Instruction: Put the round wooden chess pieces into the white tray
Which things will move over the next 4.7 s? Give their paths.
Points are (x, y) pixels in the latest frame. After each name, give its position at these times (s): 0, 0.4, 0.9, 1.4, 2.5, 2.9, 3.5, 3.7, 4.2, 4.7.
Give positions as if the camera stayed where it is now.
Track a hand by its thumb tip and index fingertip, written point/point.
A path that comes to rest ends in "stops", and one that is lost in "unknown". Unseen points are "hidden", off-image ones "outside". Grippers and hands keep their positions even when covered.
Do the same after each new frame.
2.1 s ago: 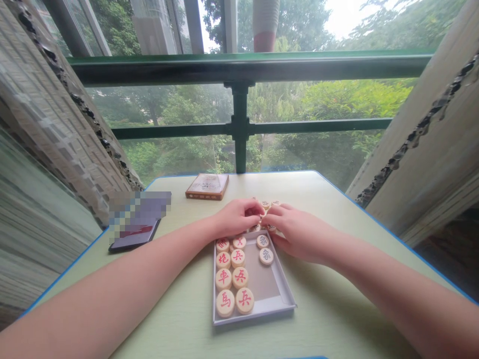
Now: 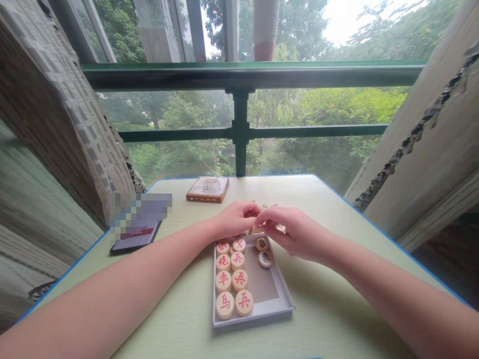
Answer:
round wooden chess piece with black character: (268, 224) (260, 227) (260, 227) (264, 223) (261, 215) (265, 220) (267, 262) (267, 265) (263, 280) (264, 282)
left hand: (261, 222)/(264, 222) (258, 223)/(263, 221) (258, 221)/(264, 220) (259, 220)/(264, 220) (260, 221)/(268, 218) (256, 222)/(262, 219) (255, 223)/(263, 219) (253, 224)/(263, 218) (253, 223)/(262, 219) (246, 221)/(260, 215)
right hand: (265, 226)/(257, 229) (265, 232)/(258, 235) (264, 233)/(261, 239) (265, 227)/(261, 228) (263, 222)/(256, 204) (266, 226)/(259, 219) (272, 280)/(265, 272) (271, 284)/(263, 275) (269, 292)/(257, 277) (281, 216)/(275, 215)

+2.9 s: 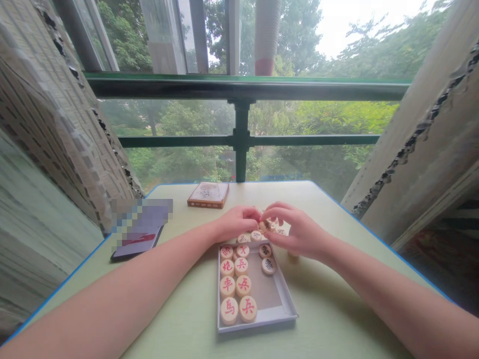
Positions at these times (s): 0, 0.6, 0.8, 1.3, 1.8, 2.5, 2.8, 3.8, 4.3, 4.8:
round wooden chess piece with black character: (266, 225) (269, 268) (269, 271) (265, 286) stops
left hand: (258, 228)/(263, 225) (256, 229)/(265, 224) (255, 229)/(264, 224) (255, 229)/(264, 224) (248, 227)/(262, 221) (249, 216)/(256, 213) (250, 217)/(257, 214) (254, 217)/(260, 217) (255, 223)/(261, 223) (255, 225)/(263, 226)
right hand: (268, 232)/(261, 225) (275, 285)/(268, 277) (275, 290)/(266, 280) (273, 297)/(261, 282) (281, 222)/(276, 221) (272, 220)/(265, 219) (270, 223)/(265, 225) (278, 228)/(270, 225) stops

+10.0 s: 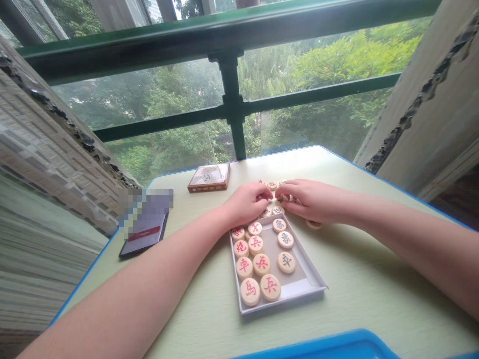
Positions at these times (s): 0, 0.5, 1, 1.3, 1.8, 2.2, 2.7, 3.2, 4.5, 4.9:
round wooden chess piece with black character: hidden hidden hidden hidden hidden hidden hidden hidden (278, 209) (278, 218)
right hand: (281, 203)/(278, 202) (281, 203)/(278, 202) (280, 203)/(278, 203) (281, 204)/(278, 203) (279, 204)/(278, 204) (280, 204)/(278, 203) (288, 207)/(282, 205) (293, 182)/(290, 190) (280, 217)/(270, 210) (272, 227)/(269, 219)

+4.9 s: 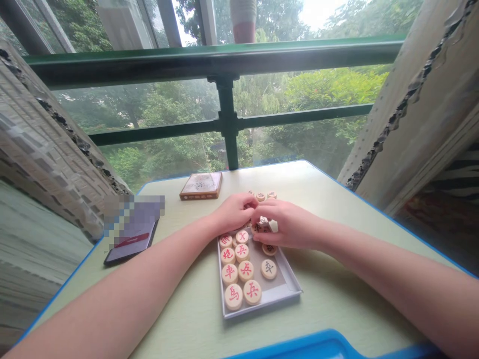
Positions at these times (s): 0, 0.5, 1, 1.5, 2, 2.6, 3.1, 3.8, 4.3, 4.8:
round wooden chess piece with black character: (263, 226) (261, 223) (264, 232) (268, 250) (269, 264) (268, 230) (266, 230) (263, 232) stops
right hand: (257, 234)/(254, 227) (258, 228)/(253, 223) (267, 237)/(261, 233) (272, 263)/(265, 256) (275, 276)/(266, 271) (273, 238)/(263, 238) (275, 234)/(267, 232) (273, 236)/(265, 237) (271, 235)/(263, 236) (268, 241)/(262, 242)

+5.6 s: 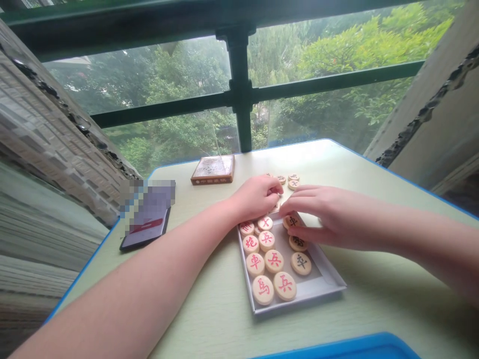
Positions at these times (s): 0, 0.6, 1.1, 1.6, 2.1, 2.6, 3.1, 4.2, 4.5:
round wooden chess piece with black character: (293, 222) (293, 223) (299, 232) stops
right hand: (294, 225)/(281, 222) (294, 226)/(280, 226) (298, 237)/(293, 238) (300, 242)/(297, 242) (299, 241)/(297, 242) stops

